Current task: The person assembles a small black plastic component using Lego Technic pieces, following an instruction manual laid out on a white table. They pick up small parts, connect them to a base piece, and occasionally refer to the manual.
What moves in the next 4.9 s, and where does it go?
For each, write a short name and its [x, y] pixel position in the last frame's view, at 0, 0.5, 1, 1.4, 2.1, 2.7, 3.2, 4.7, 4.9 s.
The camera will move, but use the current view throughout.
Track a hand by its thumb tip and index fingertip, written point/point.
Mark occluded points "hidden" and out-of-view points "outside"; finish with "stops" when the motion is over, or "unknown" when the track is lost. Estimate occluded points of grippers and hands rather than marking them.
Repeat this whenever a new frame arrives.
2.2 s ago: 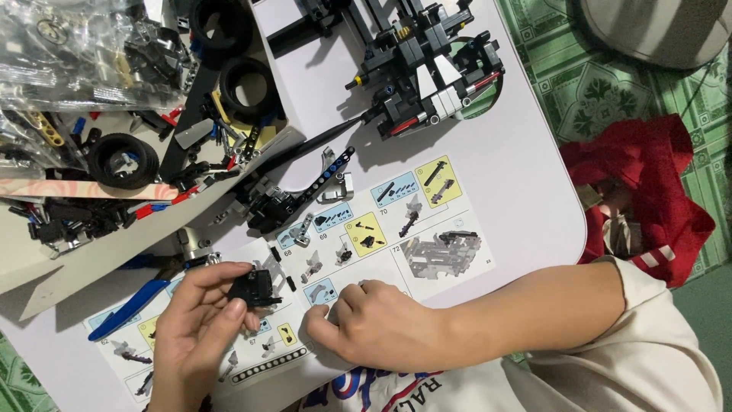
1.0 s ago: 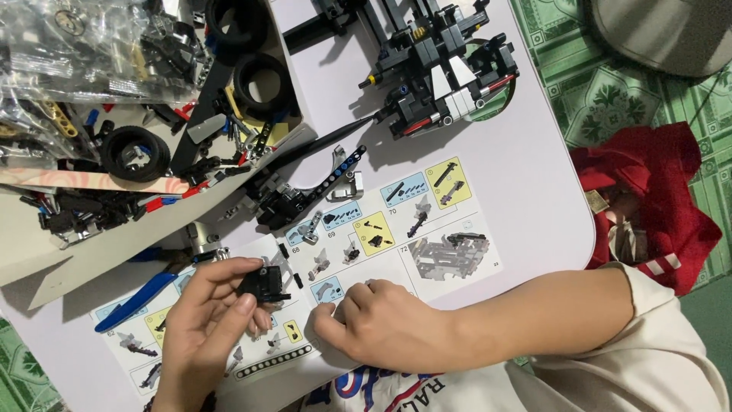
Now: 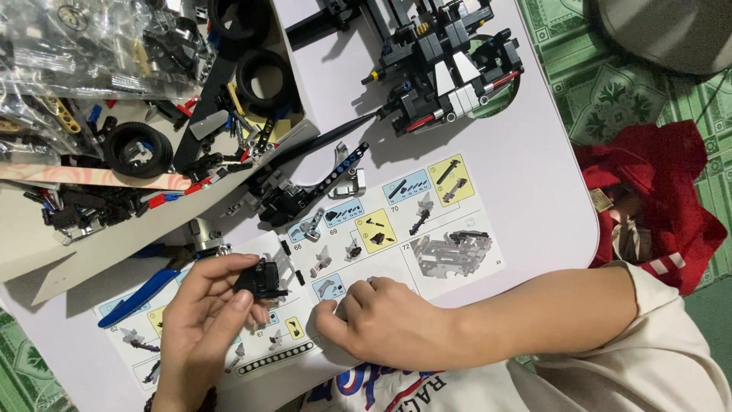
small black Lego sub-assembly: [261, 279] [261, 280] [236, 276] [250, 274] [199, 303] [177, 309] [195, 314] [258, 317] [263, 315]
small silver Lego connector: [312, 235] [312, 235] [312, 235] [312, 235] [312, 235] [312, 235] hidden [297, 296] [297, 296]
left hand: [248, 296]/[253, 262] [247, 294]/[254, 263] [222, 292]/[228, 257] [232, 290]/[243, 256] [181, 312]/[191, 280] [156, 317]/[176, 279] [171, 320]/[191, 281] [256, 322]/[270, 296] [264, 324]/[276, 296]
right hand: [351, 309]/[335, 307] [350, 312]/[334, 307] [346, 309]/[331, 307] [352, 306]/[331, 305] [352, 306]/[331, 305] [339, 294]/[313, 282] [317, 205]/[326, 203] [305, 314]/[295, 294] [307, 314]/[296, 295]

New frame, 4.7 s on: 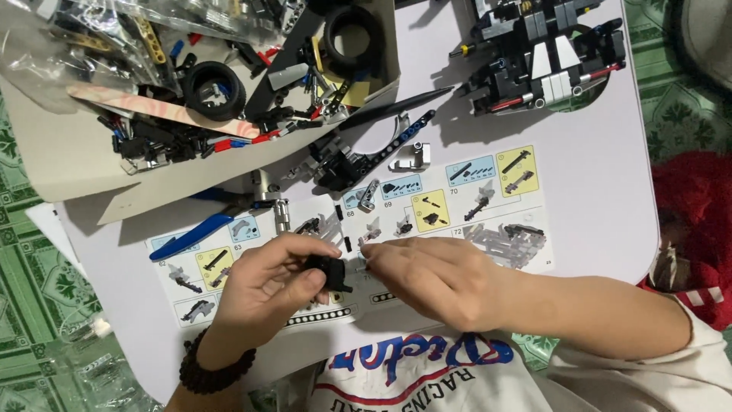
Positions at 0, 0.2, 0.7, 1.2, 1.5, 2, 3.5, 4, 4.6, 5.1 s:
small black Lego sub-assembly: [328, 274] [333, 272] [336, 269] [333, 266] [327, 263] [339, 273] [366, 236] stops
small silver Lego connector: [357, 262] [357, 262] [359, 267] [358, 255] [359, 260] [360, 267] [362, 315] [369, 235] [365, 253] [364, 248]
small black Lego pin: hidden hidden hidden hidden hidden hidden hidden [350, 237] [358, 253] [356, 247]
left hand: [321, 279]/[334, 257] [328, 283]/[339, 258] [343, 278]/[349, 257] [336, 276]/[345, 255] [331, 274]/[337, 252] [340, 284]/[350, 259] [349, 187]/[338, 190] [354, 248]/[347, 231] [361, 256]/[359, 250] [359, 259]/[352, 240]
right hand: [376, 278]/[372, 256] [379, 278]/[372, 257] [380, 278]/[366, 264] [375, 270]/[360, 256] [387, 244]/[356, 237] [373, 276]/[364, 262] [379, 376]/[380, 365] [400, 248]/[397, 233] [386, 250]/[381, 256] [386, 261]/[381, 240]

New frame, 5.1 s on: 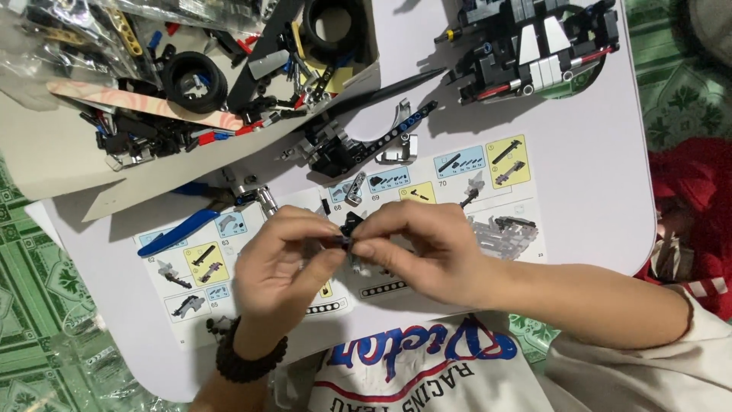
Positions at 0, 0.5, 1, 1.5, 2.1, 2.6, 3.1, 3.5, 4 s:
small black Lego sub-assembly: [352, 223] [352, 223] [352, 223] [352, 223] [352, 223] [352, 223] [354, 238] [339, 270] [319, 242]
small silver Lego connector: [347, 241] [341, 245] [339, 247] [338, 249] hidden hidden [415, 181] [383, 228] [360, 265]
left hand: [339, 254]/[331, 235] [337, 252]/[330, 230] [361, 249]/[338, 245] [321, 252]/[327, 245] [340, 265]/[337, 261] [335, 265]/[323, 279] [357, 256]/[345, 218] [339, 300]/[338, 255] [301, 257]/[316, 225]
right hand: [363, 255]/[358, 234] [356, 254]/[347, 244] [356, 248]/[348, 252] [348, 253]/[342, 248] [360, 255]/[346, 251] [368, 251]/[351, 255] [432, 192]/[418, 187] [395, 231]/[390, 235] [369, 274]/[370, 267]

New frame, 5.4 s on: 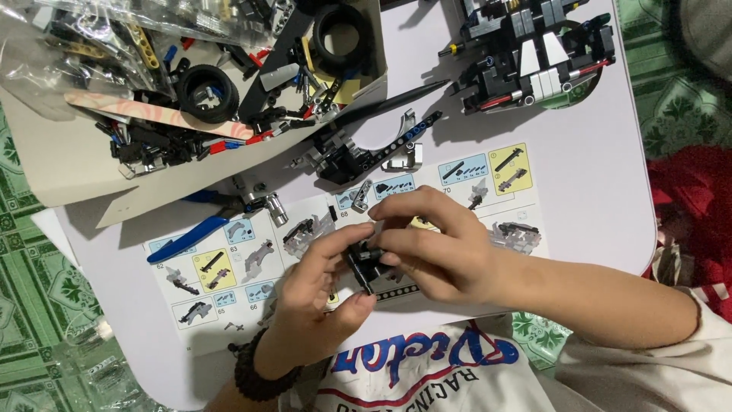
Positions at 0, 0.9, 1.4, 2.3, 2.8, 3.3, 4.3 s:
small black Lego sub-assembly: [364, 263] [342, 245] [338, 243] [348, 241] [347, 238] [343, 231] [314, 237]
small silver Lego connector: [375, 251] [368, 237] [368, 239] hidden hidden hidden hidden
left hand: [365, 294]/[364, 230] [340, 281]/[341, 246] [351, 260]/[348, 223] [358, 256]/[356, 226] [346, 257]/[350, 214] [345, 249]/[339, 211] [314, 238]/[319, 220]
right hand: [393, 255]/[379, 241] [380, 249]/[378, 237] [395, 234]/[373, 232] [381, 245]/[372, 234] [380, 234]/[375, 225] [369, 254]/[368, 238] [372, 353]/[383, 346]

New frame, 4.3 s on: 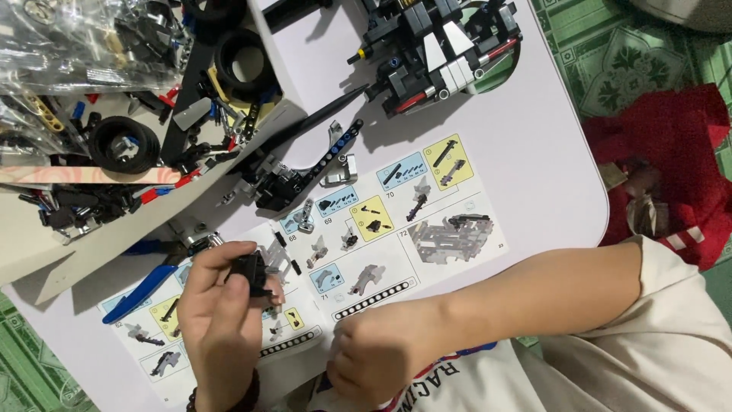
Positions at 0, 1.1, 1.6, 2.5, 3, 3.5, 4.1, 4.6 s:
small black Lego sub-assembly: [250, 274] [233, 278] [239, 274] [238, 273] [239, 275] [239, 273] [245, 279] [323, 255]
left hand: [246, 278]/[255, 255] [210, 280]/[233, 257] [220, 281]/[240, 257] [222, 276]/[238, 251] [224, 275]/[241, 251] [228, 275]/[243, 254] [255, 283]/[251, 257] [343, 268]/[313, 239]
right hand: [333, 377]/[347, 366] [330, 380]/[343, 371] [338, 400]/[340, 384] [344, 409]/[339, 396] [321, 340]/[351, 339] [307, 320]/[357, 294] [309, 327]/[346, 301] [329, 383]/[355, 374]

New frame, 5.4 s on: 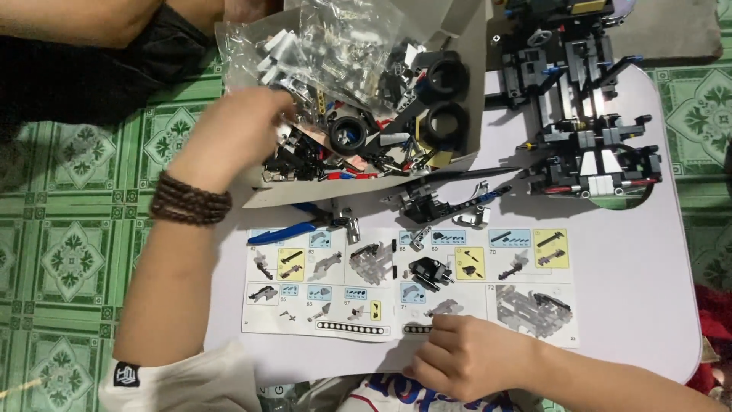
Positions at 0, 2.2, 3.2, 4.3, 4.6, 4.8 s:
clear plastic bag of parts: hidden [172, 322] [177, 379] outside [268, 249] [370, 201]
left hand: [271, 130]/[294, 129] [202, 361]/[203, 363] outside outside [132, 347]/outside [198, 279]/[206, 249]
right hand: [406, 370]/[428, 367] [393, 320]/[407, 317] [403, 302]/[418, 324] [418, 356]/[421, 352] [419, 339]/[422, 245] [461, 283]/[443, 259]

